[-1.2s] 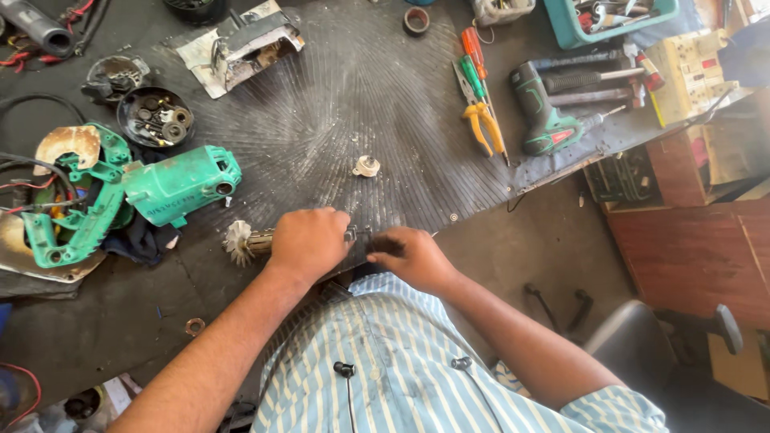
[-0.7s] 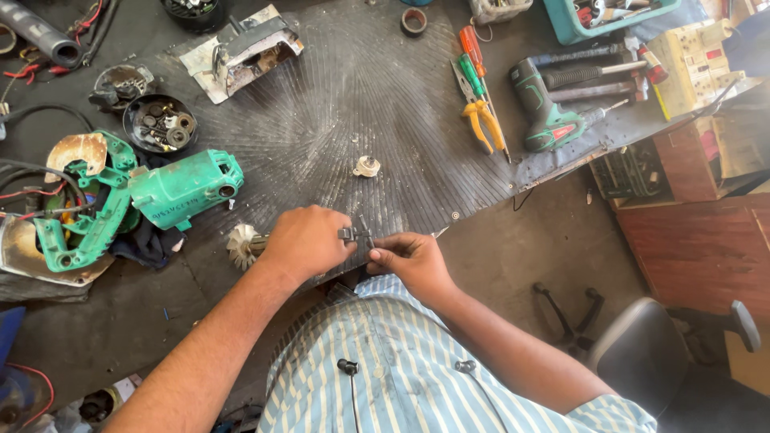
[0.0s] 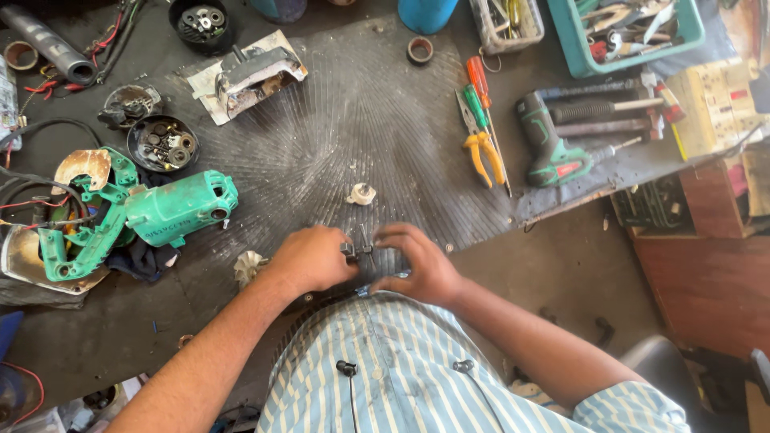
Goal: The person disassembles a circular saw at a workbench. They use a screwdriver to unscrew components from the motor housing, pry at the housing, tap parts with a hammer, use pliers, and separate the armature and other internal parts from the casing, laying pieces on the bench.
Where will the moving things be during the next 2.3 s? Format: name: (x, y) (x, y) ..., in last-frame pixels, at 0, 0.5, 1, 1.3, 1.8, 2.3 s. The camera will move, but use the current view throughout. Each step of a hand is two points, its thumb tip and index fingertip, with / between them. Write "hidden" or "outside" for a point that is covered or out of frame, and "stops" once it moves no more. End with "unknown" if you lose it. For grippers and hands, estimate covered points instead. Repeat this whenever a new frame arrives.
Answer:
motor armature with fan: (286, 263) (333, 247) (315, 241) (323, 239) (316, 238) (314, 237)
small metal bearing puller with T-handle: (360, 253) (395, 224) (393, 220) (403, 222) (396, 220) (398, 217)
left hand: (355, 269)/(348, 257) (402, 242)/(384, 237) (372, 221)/(368, 226) (385, 229)/(380, 233) (378, 219)/(375, 223) (380, 223)/(372, 224)
right hand: (377, 277)/(379, 248) (412, 222)/(408, 208) (413, 214)/(408, 198) (409, 231)/(411, 210) (406, 231)/(405, 212) (421, 232)/(409, 202)

